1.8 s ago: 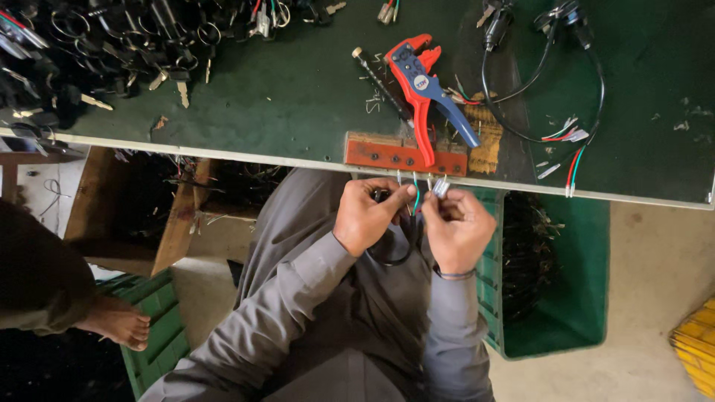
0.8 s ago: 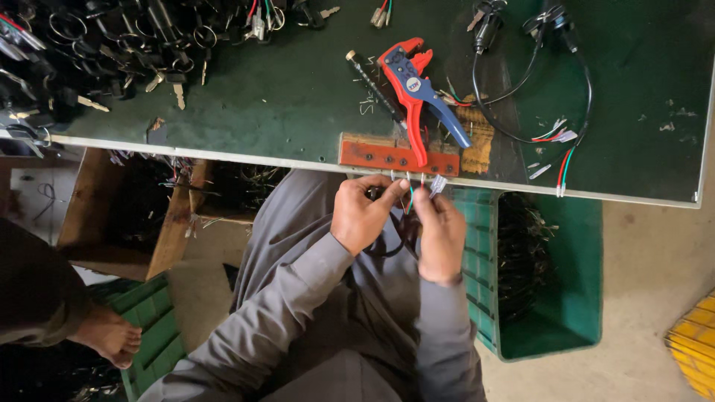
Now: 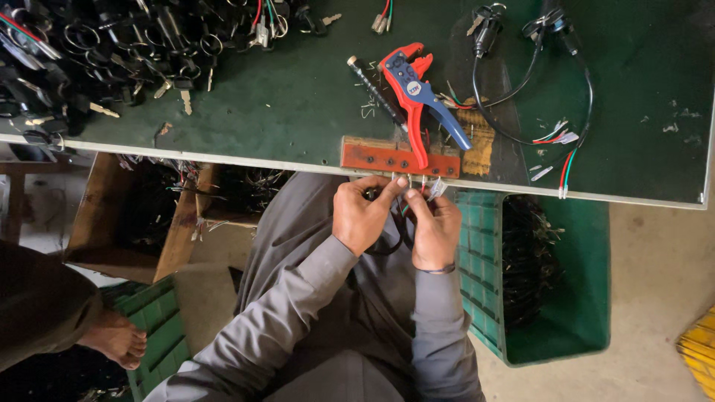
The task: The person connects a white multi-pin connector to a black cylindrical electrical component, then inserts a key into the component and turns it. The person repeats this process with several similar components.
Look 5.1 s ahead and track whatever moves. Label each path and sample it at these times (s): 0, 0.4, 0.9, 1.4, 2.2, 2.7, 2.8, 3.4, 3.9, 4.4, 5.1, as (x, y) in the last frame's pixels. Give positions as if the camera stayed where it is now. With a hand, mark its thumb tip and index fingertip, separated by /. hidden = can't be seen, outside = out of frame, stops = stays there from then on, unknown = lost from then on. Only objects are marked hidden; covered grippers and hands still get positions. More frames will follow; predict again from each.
black ignition switch with cable and white connector: (371, 194) (370, 197) (372, 196) (370, 194) (407, 270) (404, 289) (405, 290) (422, 286) (391, 261) (411, 286) (414, 298)
black-headed keys on a ring: hidden hidden hidden hidden (429, 269) (419, 300) (420, 302) (457, 291) (611, 308) (465, 304) (437, 307)
left hand: (401, 180)/(394, 186) (401, 183)/(395, 187) (402, 181)/(395, 186) (402, 177)/(396, 188) (404, 291)/(418, 258) (395, 305)/(408, 281) (393, 306)/(405, 284) (414, 302)/(421, 270) (407, 274)/(419, 246) (408, 291)/(428, 267) (413, 306)/(421, 279)
right hand: (412, 194)/(411, 190) (409, 194)/(408, 189) (411, 190)/(409, 184) (400, 198)/(394, 203) (427, 271)/(421, 267) (423, 300)/(422, 287) (422, 300)/(422, 287) (433, 285)/(442, 266) (589, 293)/(585, 286) (461, 285)/(462, 279) (429, 302)/(435, 292)

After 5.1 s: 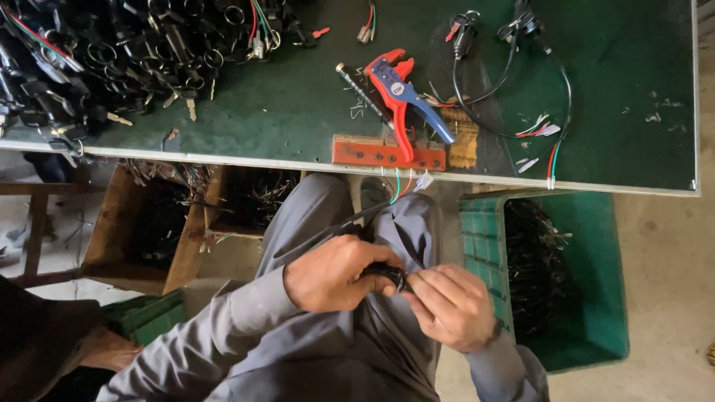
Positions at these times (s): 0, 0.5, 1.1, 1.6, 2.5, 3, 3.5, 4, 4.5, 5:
black ignition switch with cable and white connector: (384, 274) (398, 279) (395, 289) (390, 282) (411, 288) (573, 32) (642, 39) stops
black ignition switch with cable and white connector: hidden hidden hidden hidden hidden hidden (309, 21) (374, 292) (358, 239) (352, 245)
black-headed keys on a ring: (409, 286) (424, 312) (419, 301) (413, 292) (439, 297) outside (668, 42) stops
black-headed keys on a ring: hidden hidden hidden hidden hidden hidden hidden (369, 326) (360, 229) (357, 237)
left hand: (393, 292)/(401, 267) (400, 299)/(410, 270) (400, 317)/(413, 281) (396, 306)/(407, 275) (414, 317)/(430, 283) unknown
right hand: (411, 291)/(416, 281) (418, 283)/(418, 290) (419, 193)/(411, 196) (418, 187)/(407, 190) (467, 274)/(435, 273) (550, 145)/(560, 131) (483, 214)/(494, 195) (493, 249)/(470, 241) (402, 257)/(387, 253) (417, 246)/(420, 235)

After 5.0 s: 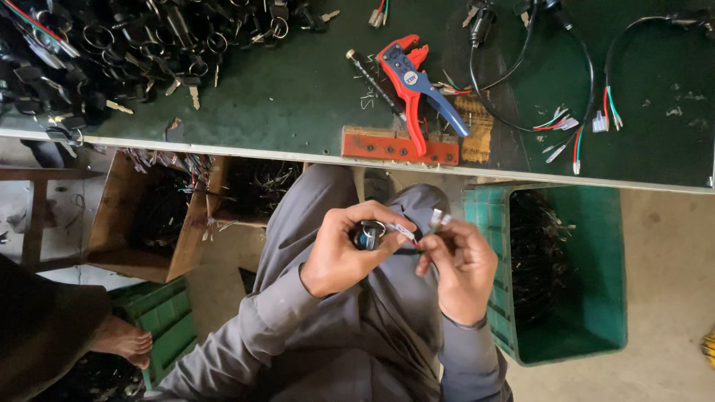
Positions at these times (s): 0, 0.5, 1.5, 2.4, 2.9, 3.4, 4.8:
black ignition switch with cable and white connector: (368, 236) (370, 231) (363, 189) (367, 181) (371, 190) stops
black-headed keys on a ring: (373, 229) (375, 225) (366, 184) (369, 175) (372, 185) stops
left hand: (399, 237)/(406, 224) (402, 235)/(403, 224) (393, 182)/(392, 183) (393, 171)/(389, 173) (402, 179)/(397, 193) (399, 182)/(403, 188) (398, 180)/(400, 186)
right hand: (433, 237)/(437, 226) (407, 258)/(411, 239) (409, 180)/(414, 189) (410, 182)/(412, 176) (422, 187)/(427, 194) (422, 187)/(425, 191) (418, 170)/(423, 170)

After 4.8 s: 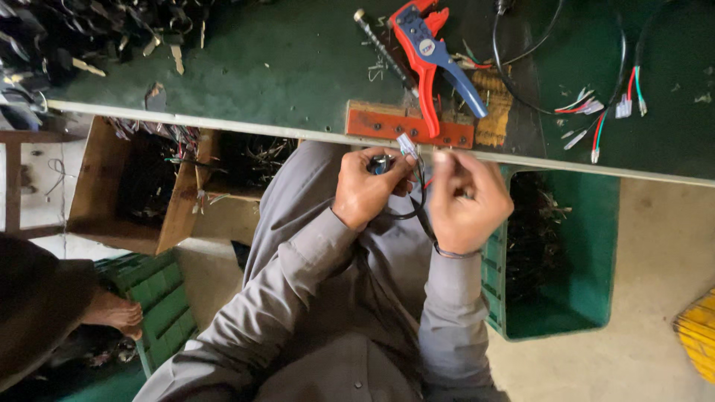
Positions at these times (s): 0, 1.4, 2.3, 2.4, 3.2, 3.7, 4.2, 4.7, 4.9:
black ignition switch with cable and white connector: (379, 166) (381, 164) (405, 222) (445, 297) (406, 255) (412, 237) (423, 249) (415, 251) (411, 251)
black-headed keys on a ring: (382, 161) (384, 159) (459, 285) (471, 305) (420, 259) (473, 253) (436, 245) (445, 260) (442, 259)
left hand: (408, 159)/(408, 165) (411, 156)/(408, 163) (427, 231)/(421, 178) (435, 297)/(463, 255) (408, 269)/(415, 243) (414, 246)/(431, 218) (413, 253)/(436, 230) (422, 276)/(442, 246) (420, 277)/(440, 244)
right hand: (433, 151)/(438, 151) (429, 162)/(425, 162) (414, 150)/(407, 154) (416, 149)/(404, 155) (415, 266)/(422, 253) (468, 261)/(477, 247) (443, 253)/(452, 248) (418, 157)/(413, 160) (423, 154)/(422, 150)

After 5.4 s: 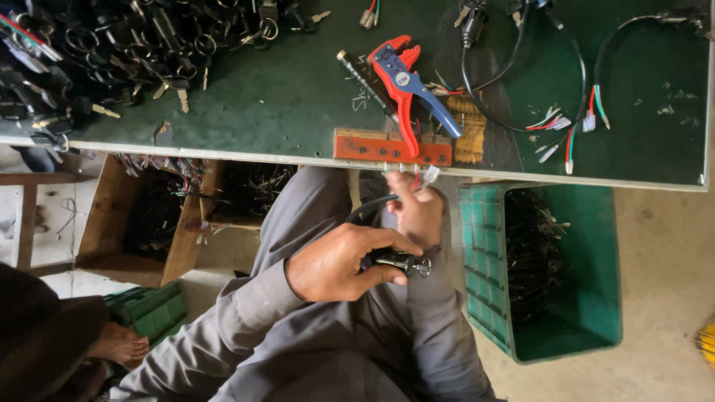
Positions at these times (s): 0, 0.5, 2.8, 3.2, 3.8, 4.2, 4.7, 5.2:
black ignition switch with cable and white connector: (393, 261) (395, 261) (659, 110) (601, 19) stops
black ignition switch with cable and white connector: hidden hidden hidden (309, 36) (362, 219) (362, 226) (363, 231) (363, 233)
black-headed keys on a ring: (421, 267) (425, 268) hidden (635, 14) stops
right hand: (398, 173)/(392, 177) (391, 171)/(386, 180) (572, 153)/(575, 142) (462, 212)/(461, 201) (449, 236)/(436, 233) (428, 242)/(422, 236) (416, 247)/(410, 240) (410, 253)/(406, 258)

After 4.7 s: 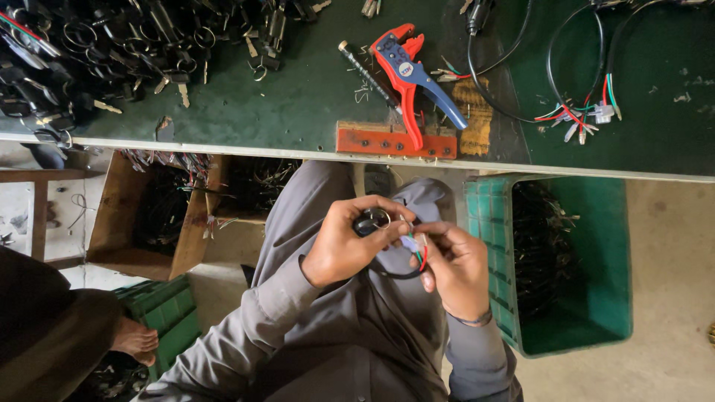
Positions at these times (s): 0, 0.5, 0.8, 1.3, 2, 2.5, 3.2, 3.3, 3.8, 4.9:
black ignition switch with cable and white connector: (368, 223) (368, 225) (369, 230) (361, 196) (359, 175) (374, 180) (371, 181) (371, 179) (370, 176) (369, 173)
left hand: (405, 228)/(408, 217) (404, 237)/(404, 226) (406, 240)/(406, 235) (397, 204)/(398, 198) (384, 171)/(384, 176) (399, 176)/(403, 183) (398, 174)/(400, 182) (396, 173)/(400, 180) stops
right hand: (422, 239)/(416, 232) (416, 246)/(412, 250) (414, 248)/(413, 239) (415, 202)/(415, 206) (405, 169)/(408, 168) (425, 177)/(425, 184) (418, 176)/(420, 182) (417, 171)/(420, 177) (422, 153)/(427, 153) (437, 169)/(437, 168)

